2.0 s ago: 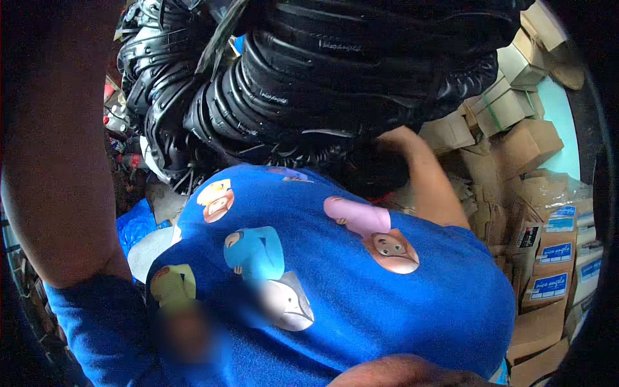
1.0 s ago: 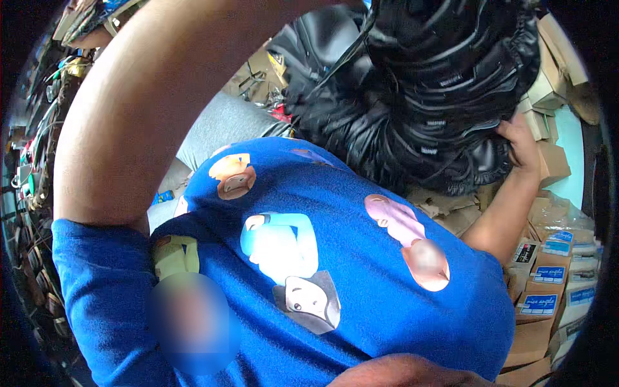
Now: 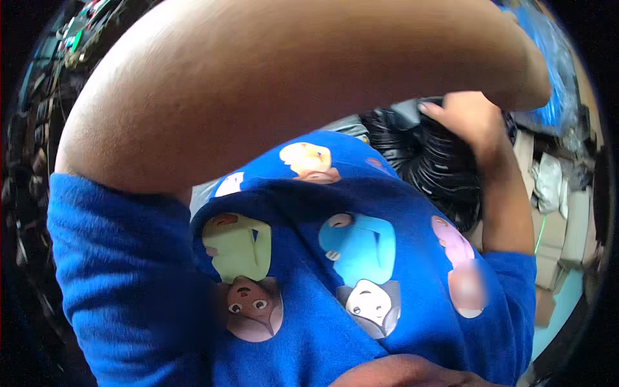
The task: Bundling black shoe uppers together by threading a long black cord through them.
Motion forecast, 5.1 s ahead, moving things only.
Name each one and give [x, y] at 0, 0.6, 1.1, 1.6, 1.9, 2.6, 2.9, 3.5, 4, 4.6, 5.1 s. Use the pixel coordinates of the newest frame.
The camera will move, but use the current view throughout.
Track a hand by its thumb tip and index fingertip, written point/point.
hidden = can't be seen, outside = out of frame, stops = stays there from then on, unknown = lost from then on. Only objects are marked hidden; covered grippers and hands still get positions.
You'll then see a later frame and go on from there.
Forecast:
bundle of black shoe uppers: [435, 155] [442, 120] [452, 129] [448, 118] [449, 118] [437, 131] [432, 133] [459, 175] [436, 170] [416, 189] [413, 192]
long black cord: hidden hidden hidden [460, 112] [463, 117] [461, 138] [445, 134] [466, 133] [423, 212] [365, 216] [366, 206]
white plastic box with green handle: hidden [241, 146] [241, 146] [272, 135] [274, 144] [271, 140] [260, 127] hidden hidden hidden hidden
left hand: [463, 46]/[455, 31] [225, 100]/[223, 91] [260, 128]/[269, 118] [276, 162]/[280, 144] [267, 145]/[267, 165] [269, 141]/[276, 162] [257, 128]/[250, 146] [451, 135]/[442, 127] [400, 169]/[408, 175] [360, 198]/[365, 203] [365, 189]/[368, 194]
right hand: [432, 108]/[441, 81] [467, 138]/[472, 102] [470, 135]/[480, 105] [474, 144]/[480, 119] [477, 146]/[483, 122] [470, 160]/[479, 144] [458, 160]/[467, 135] [495, 146]/[497, 141] [468, 221]/[460, 218] [453, 223]/[452, 217] [396, 216]/[403, 213]

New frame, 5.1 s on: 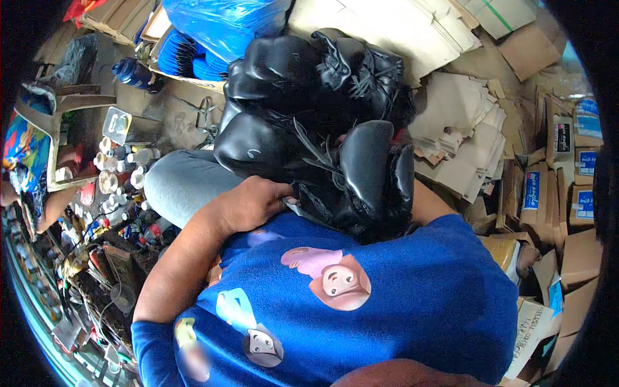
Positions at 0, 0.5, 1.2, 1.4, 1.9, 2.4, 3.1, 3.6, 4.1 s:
bundle of black shoe uppers: [324, 131] [326, 139] [315, 139] [318, 138] [320, 134] [330, 133] [327, 129] [336, 133] [340, 119]
long black cord: [302, 209] [324, 195] [307, 192] [311, 192] [320, 187] [346, 175] [380, 169] [329, 49] [339, 37]
left hand: [284, 207]/[293, 199] [288, 165]/[301, 151] [266, 180]/[274, 163] [270, 174]/[277, 158] [276, 165]/[284, 149] [301, 144]/[305, 131] [309, 176]/[311, 167] [320, 95]/[304, 95] [331, 58]/[325, 54]
right hand: [350, 147]/[353, 134] [343, 155]/[322, 147] [350, 84]/[353, 88] [363, 80]/[364, 84] [367, 90]/[358, 73] [357, 82]/[359, 79] [357, 97]/[351, 96] [351, 88]/[357, 87] [342, 54]/[329, 59]

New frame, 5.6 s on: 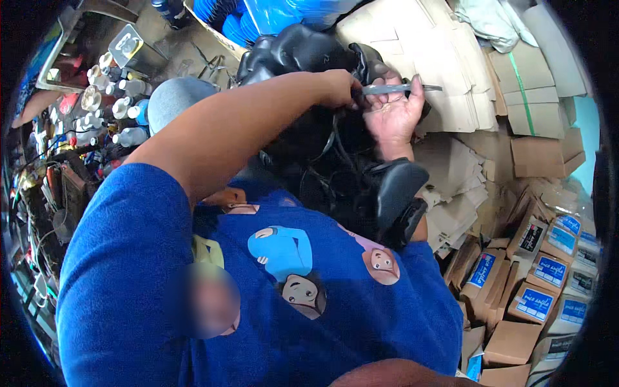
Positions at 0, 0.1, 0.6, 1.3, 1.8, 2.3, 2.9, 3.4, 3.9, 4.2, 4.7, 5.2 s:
bundle of black shoe uppers: [334, 140] [330, 140] [342, 141] [367, 155] [358, 132] [350, 124] [363, 138] [358, 125] stops
long black cord: [382, 89] [381, 99] [366, 99] [422, 50] [418, 75] [400, 60] [378, 97] [399, 87] [407, 76] [406, 78] [410, 78] [396, 103]
left hand: [353, 110]/[358, 99] [351, 112]/[356, 101] [357, 118]/[349, 110] [398, 77]/[395, 74] [400, 77]/[389, 72] [393, 73]/[379, 69] [419, 72]/[420, 67] [370, 112]/[361, 98] [380, 97]/[382, 66] [366, 87]/[368, 84] [375, 109]/[376, 110] [366, 93]/[366, 104]
right hand: [423, 80]/[383, 70] [422, 87]/[379, 80] [416, 87]/[390, 82] [484, 141]/[498, 132] [441, 96]/[443, 91] [377, 91]/[382, 81] [369, 107]/[353, 97] [374, 90]/[366, 93] [374, 90]/[372, 91] [374, 89]/[371, 88] [380, 91]/[379, 93] [382, 119]/[382, 114]

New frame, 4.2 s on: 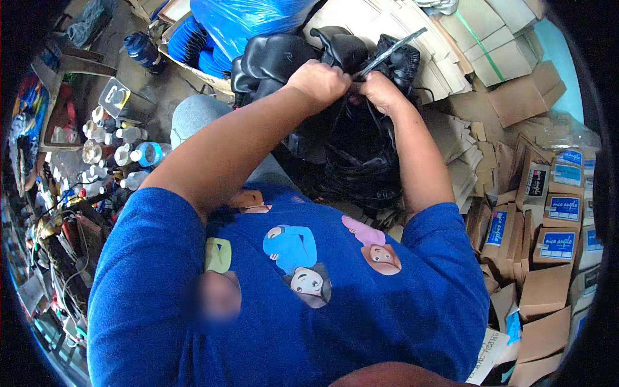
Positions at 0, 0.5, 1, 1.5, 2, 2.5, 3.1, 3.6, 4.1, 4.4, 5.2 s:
long black cord: [369, 68] [373, 67] [367, 93] [374, 96] [353, 104] [380, 91] [364, 91] [356, 99] [364, 96] [359, 96] [348, 98]
left hand: [336, 86]/[337, 83] [350, 103]/[351, 104] [339, 92]/[342, 102] [349, 86]/[354, 96] [332, 83]/[330, 85] [331, 87]/[331, 84] [339, 95]/[351, 84] [335, 124]/[338, 117] [342, 102]/[344, 98] [340, 99]/[344, 96] [341, 91]/[350, 89]
right hand: [345, 87]/[342, 86] [350, 87]/[350, 89] [359, 111]/[358, 106] [355, 93]/[353, 88] [370, 111]/[371, 112] [364, 87]/[356, 93] [356, 100]/[355, 97] [356, 100]/[351, 94] [358, 104]/[361, 101] [356, 105]/[357, 95] [358, 97]/[359, 92]

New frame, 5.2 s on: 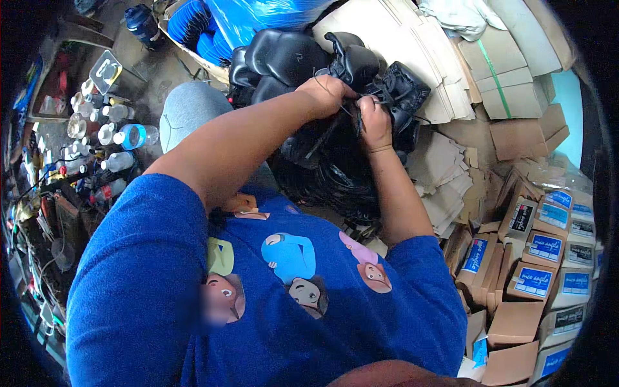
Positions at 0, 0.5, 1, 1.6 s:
left hand: [341, 100]/[351, 98] [328, 102]/[334, 103] [112, 180]/[107, 168] [136, 212]/[127, 206]
right hand: [358, 107]/[360, 102] [366, 124]/[365, 123] [393, 171]/[395, 142] [216, 178]/[222, 174]

